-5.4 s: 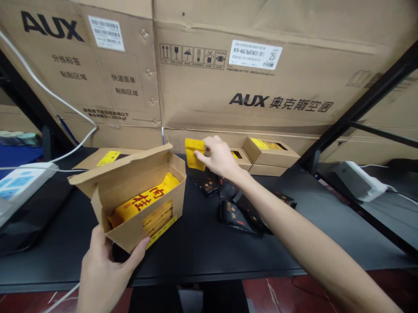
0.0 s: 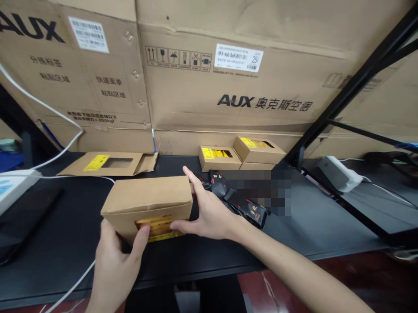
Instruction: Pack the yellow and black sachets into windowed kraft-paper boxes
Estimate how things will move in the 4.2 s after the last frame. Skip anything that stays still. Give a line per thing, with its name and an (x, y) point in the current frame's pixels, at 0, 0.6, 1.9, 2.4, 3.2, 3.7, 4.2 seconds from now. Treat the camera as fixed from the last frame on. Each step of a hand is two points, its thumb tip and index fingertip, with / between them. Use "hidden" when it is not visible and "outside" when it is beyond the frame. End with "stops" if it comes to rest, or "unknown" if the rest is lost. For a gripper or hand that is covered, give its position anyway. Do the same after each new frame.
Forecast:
windowed kraft box with yellow sachets: (149, 209) (223, 148) stops
windowed kraft box with yellow label: (110, 163) (110, 163) (110, 163) (114, 164) (106, 165) (146, 172) (209, 184)
small stack of black sachets: hidden (132, 198) (184, 192) (184, 189) (184, 189) (184, 189) hidden
bunch of black sachets: (251, 209) (251, 209) (235, 191) (240, 192) (232, 195) (244, 203) (244, 203)
right hand: (169, 228)/(177, 172) (229, 152)/(229, 155) (221, 183)/(226, 172) (215, 178)/(211, 169) (220, 175)/(215, 167) (212, 183)/(205, 177) (251, 167)/(211, 173)

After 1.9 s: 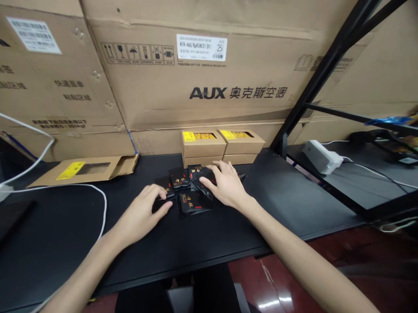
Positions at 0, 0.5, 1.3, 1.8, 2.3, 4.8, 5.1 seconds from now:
windowed kraft box with yellow label: (86, 170) (88, 169) (82, 171) (118, 174) (176, 179) (168, 169) (170, 168)
bunch of black sachets: (209, 183) (213, 184) (209, 187) (219, 192) stops
left hand: (169, 198)/(163, 199) (134, 172)/(126, 164) (123, 173)/(120, 166) unknown
right hand: (199, 178)/(206, 166) (192, 173)/(190, 164) (197, 169)/(193, 162) (186, 178)/(180, 173) (211, 158)/(179, 168) (198, 164)/(199, 161) (195, 163)/(194, 160)

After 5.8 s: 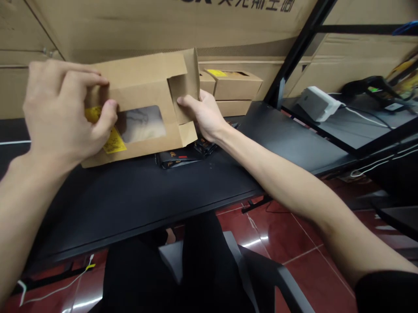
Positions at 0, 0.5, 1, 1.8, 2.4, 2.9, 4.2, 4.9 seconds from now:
windowed kraft box with yellow label: (138, 109) (139, 108) (138, 108) (142, 106) (133, 63) (160, 114) (145, 85) (123, 72)
left hand: (118, 116)/(106, 79) (122, 111)/(113, 81) (122, 111)/(112, 82) (101, 97)/(59, 60) (90, 76)/(75, 66) (118, 96)/(115, 89) (110, 91)/(100, 55) (117, 109)/(101, 68)
right hand: (172, 91)/(177, 98) (172, 89)/(177, 100) (172, 93)/(178, 98) (182, 86)/(182, 89) (198, 46)/(173, 75) (178, 90)/(170, 98) (168, 117)/(171, 75) (175, 119)/(154, 92)

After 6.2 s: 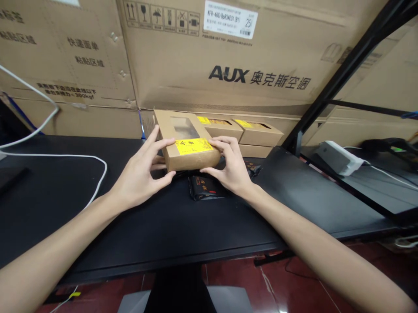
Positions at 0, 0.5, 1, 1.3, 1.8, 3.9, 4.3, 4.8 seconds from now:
windowed kraft box with yellow label: (185, 141) (184, 130) (123, 98) (139, 137) (117, 142) (141, 145) stops
stack of black sachets: (206, 187) (206, 187) (206, 187) (206, 186) (205, 181) (151, 161) (145, 163) (147, 164)
left hand: (178, 174)/(176, 142) (170, 158)/(152, 133) (151, 136)/(118, 113) (143, 132)/(107, 115) (124, 131)/(92, 109) (142, 142)/(114, 127) (141, 143)/(114, 127) (144, 145)/(118, 127)
right hand: (200, 169)/(206, 141) (203, 163)/(206, 144) (201, 168)/(199, 162) (199, 189)/(197, 168) (201, 198)/(198, 173) (115, 113)/(144, 116) (106, 115)/(120, 112) (103, 106)/(133, 116)

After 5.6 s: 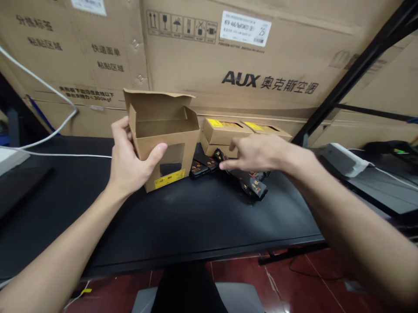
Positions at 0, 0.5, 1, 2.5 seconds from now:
bunch of black sachets: (250, 182) (246, 168) (246, 161) (242, 182)
right hand: (217, 168)/(234, 159) (232, 163)/(226, 156) (241, 145)/(238, 141) (230, 156)/(239, 164)

